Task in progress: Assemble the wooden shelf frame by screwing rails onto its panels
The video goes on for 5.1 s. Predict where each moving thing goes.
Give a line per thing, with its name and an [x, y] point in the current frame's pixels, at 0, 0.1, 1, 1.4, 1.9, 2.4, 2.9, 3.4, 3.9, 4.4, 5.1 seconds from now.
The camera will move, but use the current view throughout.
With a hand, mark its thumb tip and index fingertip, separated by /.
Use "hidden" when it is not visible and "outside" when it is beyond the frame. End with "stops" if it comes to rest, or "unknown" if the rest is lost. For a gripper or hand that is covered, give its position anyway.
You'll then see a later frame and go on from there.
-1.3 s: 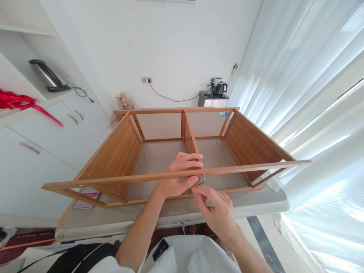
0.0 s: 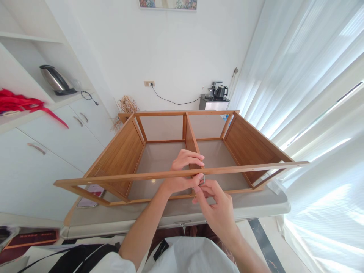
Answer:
metal hex key: [203, 181] [203, 181] hidden hidden hidden hidden hidden [288, 179] [278, 175] [267, 213] [206, 210]
small metal screw: hidden hidden hidden hidden hidden hidden hidden hidden hidden [257, 208] [195, 207]
left hand: [200, 172]/[203, 167] [200, 172]/[203, 167] [200, 176]/[195, 162] [195, 186]/[185, 180] [264, 210]/[268, 212] [269, 200]/[269, 202] [267, 200]/[267, 202] [266, 199]/[268, 201] [265, 198]/[268, 201] [253, 209]/[254, 206] [192, 211]/[192, 212]
right hand: [198, 189]/[198, 186] [198, 192]/[198, 189] [280, 190]/[279, 187] [269, 183]/[265, 185] unknown

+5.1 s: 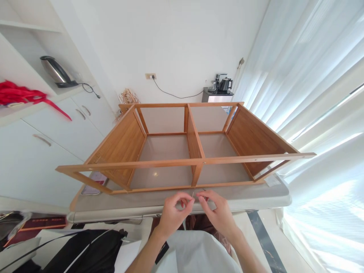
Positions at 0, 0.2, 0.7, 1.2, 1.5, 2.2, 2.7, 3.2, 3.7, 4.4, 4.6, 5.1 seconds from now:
metal hex key: [206, 199] [206, 198] [206, 195] [200, 187] [200, 187] [211, 198] hidden hidden hidden hidden hidden hidden
small metal screw: [195, 196] [197, 201] [198, 187] [197, 185] [197, 184] [201, 191] [196, 194] [195, 196] [195, 193] [195, 193] [195, 192] [195, 190]
left hand: [192, 201]/[192, 202] [195, 205]/[196, 206] [191, 193]/[190, 188] [191, 188]/[190, 188] [191, 188]/[191, 188] [190, 190]/[190, 185] [194, 199]/[197, 195] [192, 198]/[194, 198] [192, 196]/[193, 198] [188, 191]/[189, 186] stops
right hand: [201, 199]/[197, 196] [199, 202]/[197, 201] [208, 189]/[204, 188] [201, 181]/[198, 184] [201, 181]/[198, 185] [205, 193]/[200, 193] [199, 197]/[196, 196] [199, 197]/[196, 195] [200, 197]/[195, 194] [200, 197]/[194, 196] [200, 197]/[195, 196] [199, 193]/[195, 192]

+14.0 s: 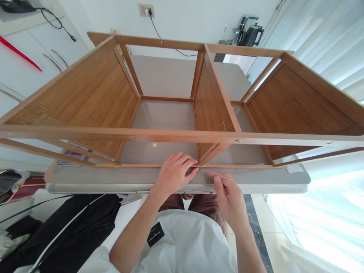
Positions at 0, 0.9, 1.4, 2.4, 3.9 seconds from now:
metal hex key: [223, 179] [204, 176] [203, 175] [199, 172] [203, 176]
right hand: [216, 177]/[209, 178] [207, 178]/[204, 179] [207, 178]/[203, 178] [204, 179]/[200, 180] [206, 177]/[204, 177]

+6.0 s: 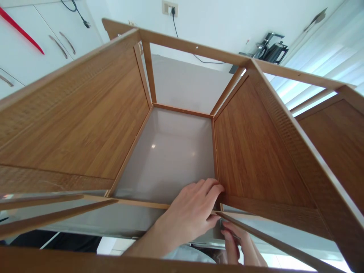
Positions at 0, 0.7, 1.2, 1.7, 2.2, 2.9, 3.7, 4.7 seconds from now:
left hand: [218, 215]/[224, 190] [215, 214]/[222, 198] [218, 216]/[221, 201] [219, 218]/[219, 206] [219, 218]/[219, 206] [219, 219]/[219, 206] [219, 218]/[221, 201] [219, 222]/[220, 201]
right hand: [225, 232]/[223, 225] [225, 233]/[221, 222] [229, 237]/[229, 231] [235, 238]/[233, 227] [241, 236]/[238, 229] [240, 233]/[235, 228] [236, 232]/[225, 231] [231, 235]/[226, 228]

